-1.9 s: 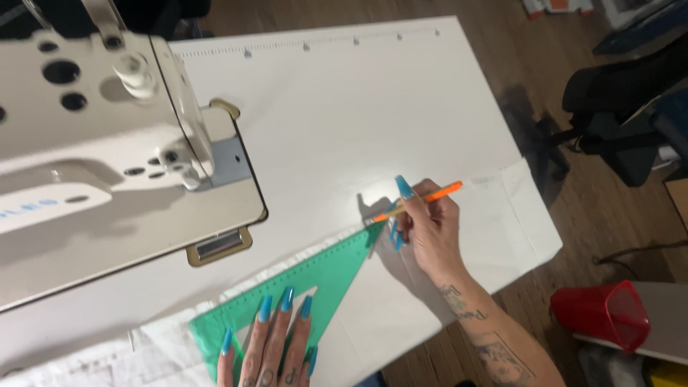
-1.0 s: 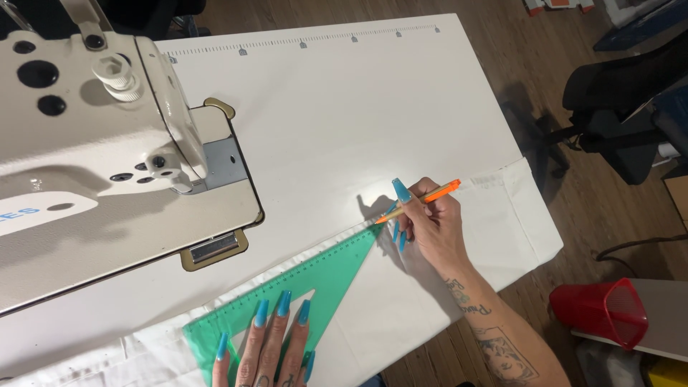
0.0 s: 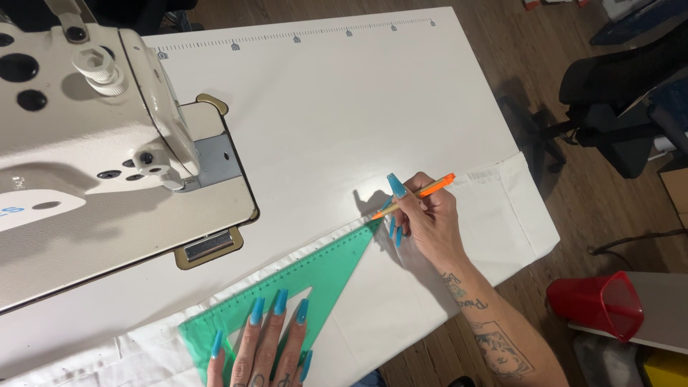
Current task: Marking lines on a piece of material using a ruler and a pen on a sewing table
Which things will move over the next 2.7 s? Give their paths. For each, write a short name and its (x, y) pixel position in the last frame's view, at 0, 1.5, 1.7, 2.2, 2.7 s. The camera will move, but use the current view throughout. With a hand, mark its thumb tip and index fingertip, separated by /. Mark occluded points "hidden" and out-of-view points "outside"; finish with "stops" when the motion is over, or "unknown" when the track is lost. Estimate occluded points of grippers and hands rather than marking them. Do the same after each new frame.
green triangular ruler: (269, 318) (269, 318) (269, 318) (270, 336) (273, 350)
orange and tan pen: (413, 196) (409, 197) (410, 199) (453, 206) (485, 195)
left hand: (303, 360)/(301, 317) (302, 359)/(302, 314) (303, 361)/(303, 318) (313, 385)/(305, 335) outside/(306, 351)
right hand: (394, 186)/(399, 207) (389, 190)/(395, 212) (392, 196)/(391, 211) (434, 211)/(423, 191) (502, 192)/(476, 159)

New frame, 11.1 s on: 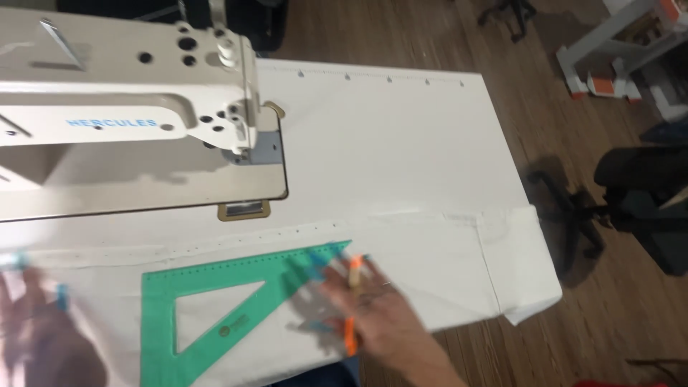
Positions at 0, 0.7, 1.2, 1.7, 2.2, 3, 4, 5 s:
green triangular ruler: (215, 306) (346, 287) (351, 308) (307, 306) (294, 315) (303, 318) (327, 272) (297, 262)
orange and tan pen: (353, 304) (439, 304) (466, 314) (398, 310) (414, 251) (434, 245) (451, 228) (418, 238)
white fabric garment: (242, 310) (269, 301) (276, 307) (237, 307) (220, 309) stops
left hand: (72, 293)/(44, 251) (96, 272)/(87, 237) (187, 284)/(185, 241) (121, 292)/(106, 261) (272, 343)/(251, 262) outside/(289, 357) (243, 296)/(236, 259) (264, 291)/(257, 254)
right hand: (324, 326)/(316, 284) (406, 322)/(411, 273) (421, 318)/(431, 280) (369, 326)/(368, 279) (377, 294)/(384, 255) (411, 251)/(401, 233) (413, 227)/(429, 210) (387, 245)/(394, 217)

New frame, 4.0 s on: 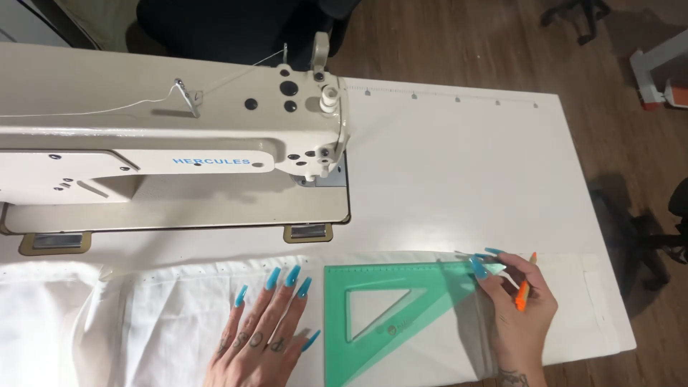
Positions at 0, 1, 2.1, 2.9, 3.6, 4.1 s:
green triangular ruler: (384, 309) (357, 298) (363, 301) (357, 303) (354, 300) (355, 295)
orange and tan pen: (527, 282) (485, 286) (540, 285) (517, 301) (495, 297) (502, 294)
left hand: (307, 334)/(303, 297) (327, 330)/(321, 290) (321, 344)/(320, 304) (326, 334)/(321, 294) (326, 326)/(321, 288) (321, 340)/(320, 292)
right hand: (482, 274)/(501, 257) (448, 287)/(460, 259) (518, 286)/(519, 253) (489, 299)/(494, 263) (468, 303)/(470, 269) (483, 296)/(484, 259)

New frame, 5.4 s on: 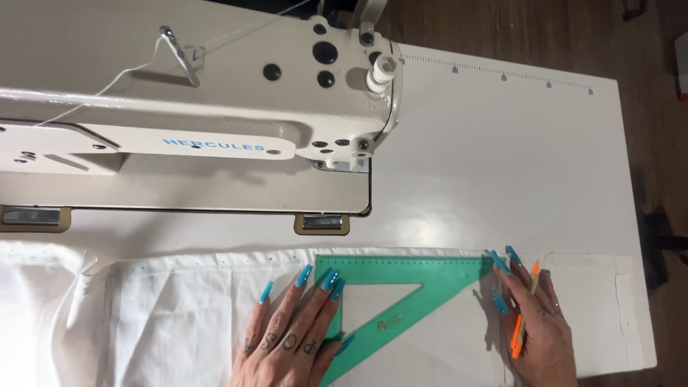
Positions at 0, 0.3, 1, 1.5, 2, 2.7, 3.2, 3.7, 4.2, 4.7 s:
orange and tan pen: (526, 309) (527, 311) (527, 310) (526, 310) (525, 310) (527, 312) (527, 310) (527, 313) (536, 312) (579, 306)
left hand: (342, 344)/(335, 298) (341, 344)/(334, 300) (339, 342)/(335, 296) (344, 336)/(337, 295) (341, 340)/(334, 297) (342, 341)/(335, 295) (348, 339)/(339, 297) (372, 347)/(370, 303) stops
right hand: (514, 306)/(506, 272) (511, 307)/(506, 273) (515, 307)/(507, 269) (511, 305)/(502, 271) (515, 305)/(505, 271) (522, 308)/(508, 272) (498, 306)/(504, 277) (501, 307)/(502, 275) (518, 313)/(515, 275) (551, 290)/(564, 263)

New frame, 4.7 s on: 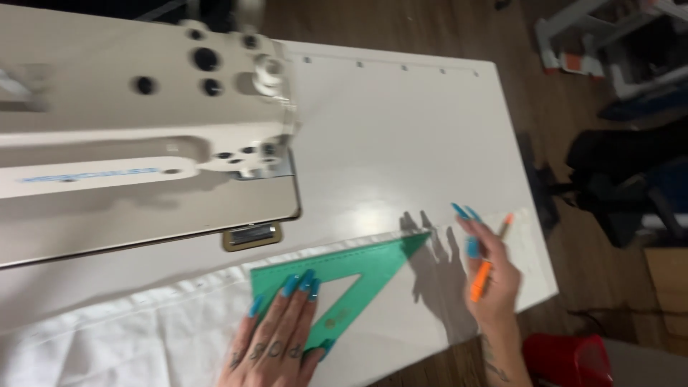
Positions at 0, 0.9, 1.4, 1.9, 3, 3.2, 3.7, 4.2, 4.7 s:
orange and tan pen: (491, 258) (444, 271) (444, 272) (483, 269) (312, 243) (308, 245) (310, 243) (312, 243) (318, 235)
right hand: (469, 250)/(475, 224) (427, 274)/(416, 239) (426, 278)/(418, 244) (474, 267)/(437, 233) (279, 243)/(294, 257) (277, 251)/(291, 260) (280, 247)/(293, 257) (288, 247)/(298, 258) (282, 236)/(299, 251)

